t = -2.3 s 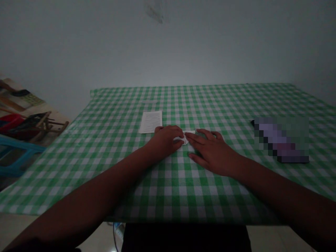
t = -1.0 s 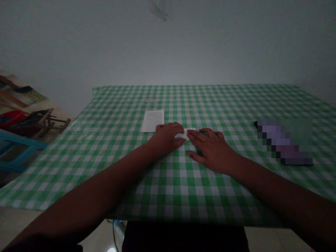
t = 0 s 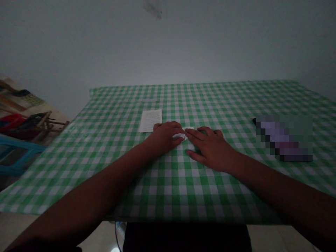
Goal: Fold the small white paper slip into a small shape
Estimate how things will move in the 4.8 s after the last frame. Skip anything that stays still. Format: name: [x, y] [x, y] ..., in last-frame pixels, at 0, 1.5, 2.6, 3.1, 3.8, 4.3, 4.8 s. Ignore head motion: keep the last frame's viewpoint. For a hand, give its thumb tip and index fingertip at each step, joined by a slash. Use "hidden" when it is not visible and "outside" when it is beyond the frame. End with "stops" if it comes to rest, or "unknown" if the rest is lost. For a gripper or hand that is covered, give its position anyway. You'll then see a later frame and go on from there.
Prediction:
right hand: [188, 152]/[185, 133] [193, 150]/[186, 141] [193, 149]/[185, 137] stops

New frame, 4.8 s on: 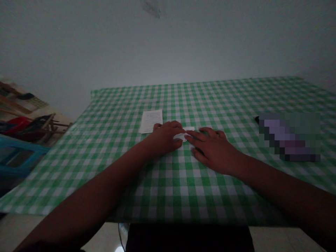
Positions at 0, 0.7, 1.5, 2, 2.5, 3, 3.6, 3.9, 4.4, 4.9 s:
small folded white paper slip: [184, 134] [186, 134] [190, 138] [189, 138] [189, 137] [189, 137] [190, 141] stops
left hand: [180, 141]/[187, 134] [180, 141]/[186, 135] [188, 145]/[190, 140] [187, 145]/[189, 140] [187, 145]/[189, 140] [186, 145]/[189, 139] [183, 146]/[190, 141] [182, 147]/[188, 140] [179, 149]/[187, 143] [177, 142]/[188, 142]
right hand: [193, 149]/[185, 137] [198, 140]/[193, 133] [196, 138]/[196, 135] [190, 148]/[197, 139] [194, 141]/[201, 137] [202, 131]/[206, 131] [205, 135]/[201, 135] [200, 150]/[190, 145] [205, 152]/[189, 146] [205, 153]/[189, 146]

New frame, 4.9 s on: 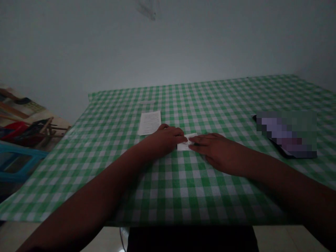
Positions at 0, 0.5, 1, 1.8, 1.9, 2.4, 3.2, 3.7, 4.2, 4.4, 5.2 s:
left hand: [176, 143]/[187, 143] [183, 147]/[185, 149] [186, 142]/[186, 143] [186, 141]/[186, 143] [186, 142]/[186, 143] [186, 142]/[185, 143] stops

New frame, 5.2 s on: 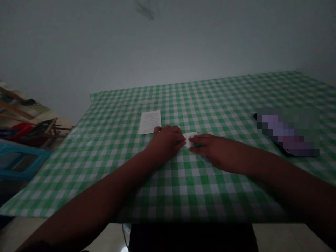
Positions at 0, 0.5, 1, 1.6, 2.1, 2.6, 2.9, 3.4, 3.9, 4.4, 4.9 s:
small folded white paper slip: [187, 141] [188, 140] [186, 141] [187, 142] [188, 140] [190, 138] [191, 138] [188, 132] [190, 137] [192, 138] [190, 131]
left hand: [184, 143]/[185, 142] [185, 145]/[186, 141] [174, 138]/[184, 141] [183, 144]/[185, 142] [185, 143]/[186, 142] [186, 141]/[187, 141] [186, 140]/[185, 141] [171, 131]/[171, 131] [186, 139]/[186, 140] [189, 140]/[187, 142] [175, 134]/[175, 135]
right hand: [205, 153]/[188, 150] [203, 151]/[186, 151] [204, 151]/[189, 153] [190, 149]/[188, 146] [191, 143]/[192, 145] [192, 142]/[191, 144] [194, 142]/[192, 146] [199, 136]/[195, 137] [194, 141]/[192, 143] [196, 142]/[193, 146] [202, 136]/[198, 139]

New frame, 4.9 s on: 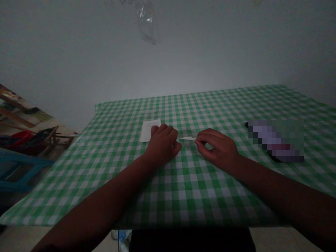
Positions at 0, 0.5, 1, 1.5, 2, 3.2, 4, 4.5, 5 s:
small folded white paper slip: [188, 139] [190, 139] [193, 142] [188, 143] [186, 143] [187, 154] [186, 154] [186, 153] [187, 151]
left hand: [175, 141]/[175, 142] [185, 142]/[185, 142] [190, 145]/[189, 147] [185, 145]/[188, 144] [176, 152]/[187, 150] [179, 154]/[189, 155] [182, 160]/[188, 156] [183, 157]/[188, 157] [186, 156]/[187, 156]
right hand: [198, 143]/[195, 145] [198, 144]/[193, 146] [198, 144]/[195, 147] [206, 137]/[201, 137] [198, 149]/[186, 144] [199, 150]/[189, 151] [196, 157]/[187, 158] [192, 159]/[187, 157] [189, 152]/[191, 155]

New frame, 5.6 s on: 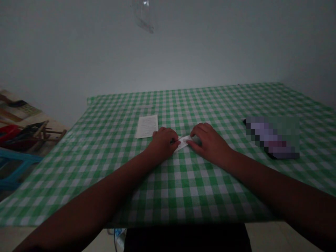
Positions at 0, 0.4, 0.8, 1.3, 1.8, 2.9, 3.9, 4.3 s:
left hand: [179, 143]/[178, 142] [178, 140]/[176, 140] [173, 143]/[178, 141] [180, 150]/[186, 148] [175, 147]/[186, 146] [186, 152]/[185, 143] stops
right hand: [187, 143]/[189, 140] [186, 153]/[179, 144] [186, 152]/[181, 141] [188, 141]/[188, 145] [186, 151]/[187, 143] [195, 132]/[200, 130] [195, 134]/[199, 132] [189, 144]/[193, 138]

